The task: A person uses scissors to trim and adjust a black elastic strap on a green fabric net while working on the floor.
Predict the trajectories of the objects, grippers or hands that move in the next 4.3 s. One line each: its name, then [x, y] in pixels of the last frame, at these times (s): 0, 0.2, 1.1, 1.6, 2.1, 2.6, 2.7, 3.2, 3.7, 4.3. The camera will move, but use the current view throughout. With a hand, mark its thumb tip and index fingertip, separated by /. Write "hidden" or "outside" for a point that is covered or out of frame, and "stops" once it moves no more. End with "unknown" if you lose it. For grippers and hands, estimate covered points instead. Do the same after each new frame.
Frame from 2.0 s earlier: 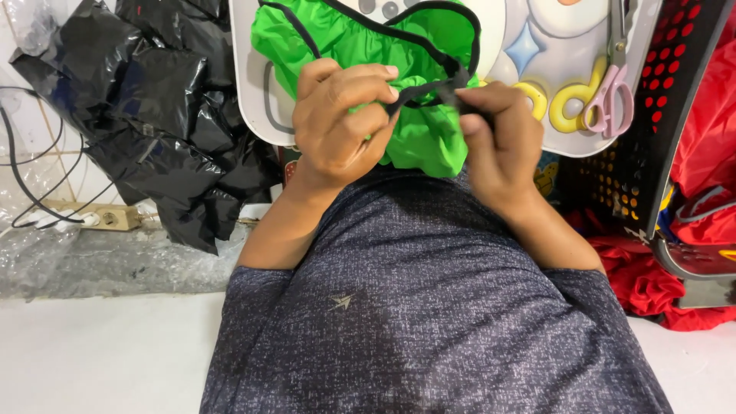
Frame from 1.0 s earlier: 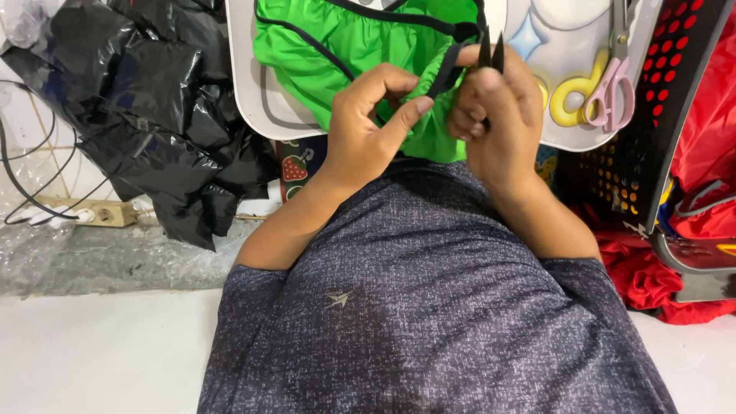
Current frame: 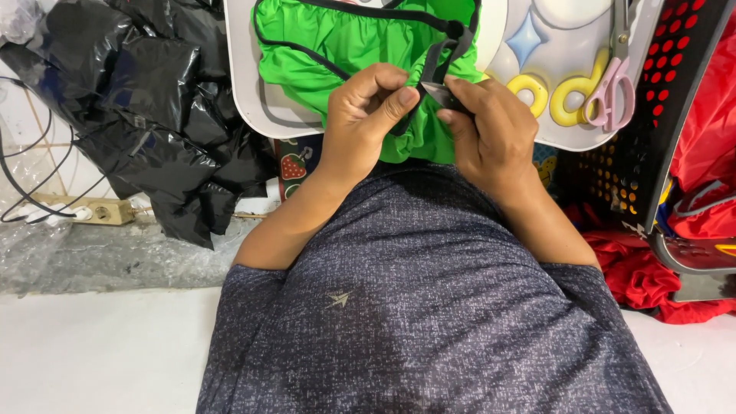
green fabric cover with black elastic trim: [368, 48] [367, 50] [364, 47] [366, 45] [395, 71] [404, 86] [402, 89] [384, 93] [373, 87] [376, 82]
black thread snips: [446, 98] [457, 98] [453, 93] [433, 91] [471, 80] [497, 53] [486, 63] [516, 60] [548, 59] [530, 65]
left hand: [416, 96]/[413, 96] [419, 97]/[413, 103] [418, 98]/[407, 98] [405, 96]/[397, 93] [390, 80]/[407, 61] [396, 84]/[393, 108] [394, 85]/[388, 109] [355, 51]/[340, 86] [286, 14]/[271, 39] [329, 57]/[319, 69]
right hand: [440, 104]/[452, 79] [443, 107]/[465, 75] [450, 108]/[463, 79] [437, 104]/[450, 78] [449, 81]/[460, 44] [457, 62]/[468, 33] [447, 77]/[452, 51] [476, 79]/[487, 71] [506, 75]/[521, 67] [500, 84]/[498, 73]

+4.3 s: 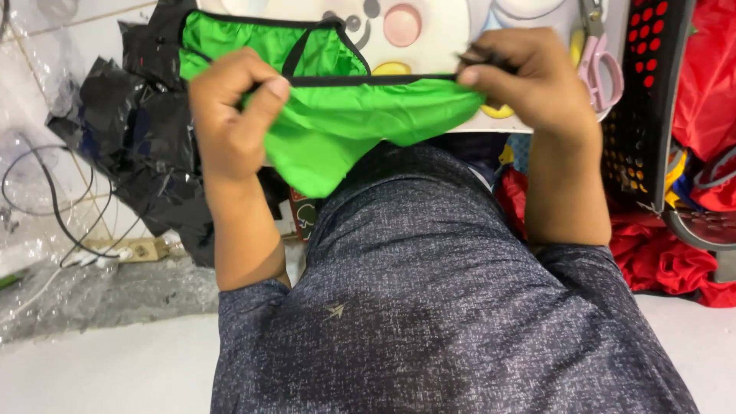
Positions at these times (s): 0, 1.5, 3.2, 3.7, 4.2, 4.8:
green fabric cover with black elastic trim: [339, 101] [337, 64] hidden [382, 83] [372, 88] [375, 90]
black thread snips: [488, 60] hidden hidden [521, 92] [582, 97] [620, 74]
left hand: [288, 88]/[283, 100] [116, 63]/[121, 55] unknown
right hand: [461, 83]/[459, 72] [569, 30]/[602, 7] unknown

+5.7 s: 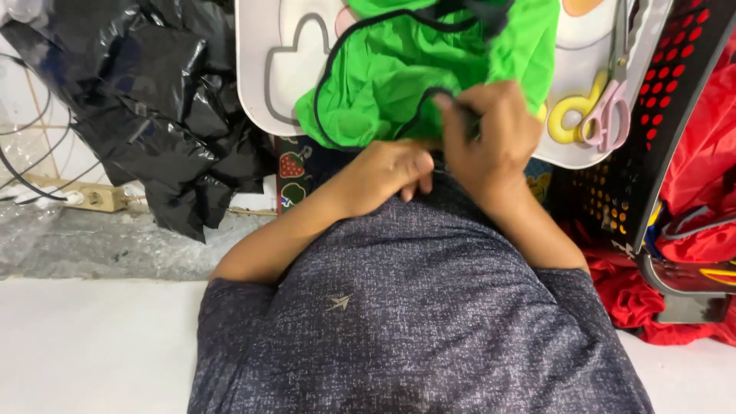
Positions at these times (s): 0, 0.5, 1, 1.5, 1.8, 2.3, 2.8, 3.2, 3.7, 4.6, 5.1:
green fabric cover with black elastic trim: [420, 63] [411, 52] [416, 59] [418, 63] [424, 65] [416, 66] [413, 63] [408, 64] [443, 49] [428, 60] [415, 70]
black thread snips: [467, 118] [520, 112] [510, 79] [522, 109] [559, 90] [521, 81] [536, 83] [546, 68] [558, 44] [485, 84] [505, 93]
left hand: [422, 156]/[428, 176] [373, 75]/[379, 67] [401, 109]/[389, 147] [331, 90]/[356, 100] [319, 95]/[342, 96] [319, 92]/[335, 96] [297, 88]/[327, 98] [232, 67]/[270, 76] [270, 48]/[293, 40] [405, 84]/[426, 93] [385, 88]/[406, 93]
right hand: [445, 93]/[463, 100] [497, 97]/[494, 95] [474, 83]/[485, 92] [535, 76]/[527, 81] [536, 80]/[527, 90] [499, 80]/[494, 97] [520, 73]/[513, 83] [559, 38]/[554, 63] [536, 37]/[532, 49] [473, 80]/[461, 88] [472, 86]/[471, 97]

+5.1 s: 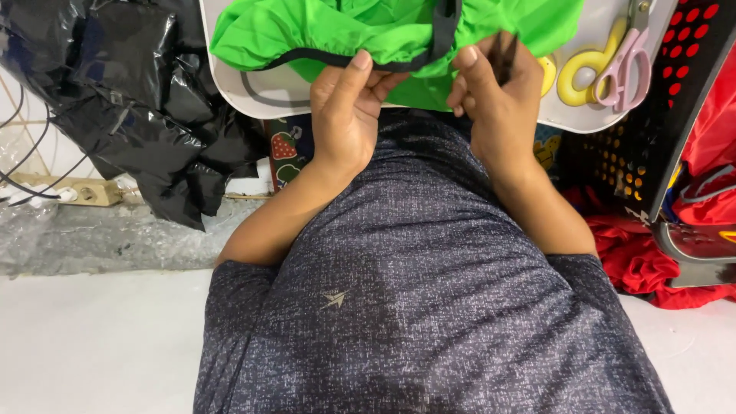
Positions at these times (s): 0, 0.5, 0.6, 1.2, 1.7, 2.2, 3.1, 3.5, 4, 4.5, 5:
green fabric cover with black elastic trim: [397, 37] [388, 37] [388, 37] [383, 44] [377, 45] [375, 46] [377, 47] [377, 48] [379, 42] [378, 39] [377, 48]
black thread snips: [503, 60] [504, 49] [499, 52] [489, 58] [480, 78] [440, 95] [425, 92] [504, 45] [509, 55] [463, 110] [498, 32]
left hand: [363, 61]/[389, 65] [371, 64]/[373, 56] [388, 73]/[377, 53] [390, 77]/[380, 58] [380, 76]/[368, 61] [383, 82]/[370, 62] [386, 83]/[375, 67] [389, 88]/[376, 66] [381, 73]/[372, 49] [399, 82]/[383, 54] [404, 91]/[383, 58]
right hand: [464, 53]/[463, 66] [454, 60]/[472, 48] [451, 65]/[473, 45] [452, 73]/[450, 41] [473, 85]/[470, 66] [416, 101]/[441, 76] [417, 95]/[435, 78] [460, 51]/[477, 44] [450, 51]/[472, 36] [424, 93]/[437, 86] [457, 49]/[469, 27]

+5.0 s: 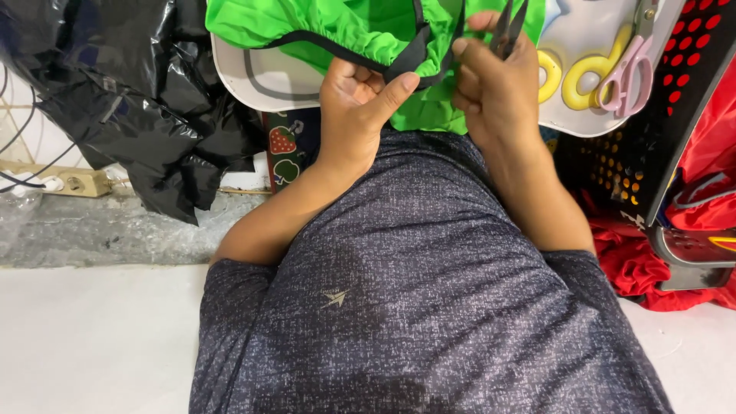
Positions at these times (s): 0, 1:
green fabric cover with black elastic trim: [385, 40] [396, 20]
black thread snips: [507, 30] [562, 22]
left hand: [412, 86]/[392, 51] [341, 19]/outside
right hand: [465, 45]/[478, 23] [543, 8]/[516, 17]

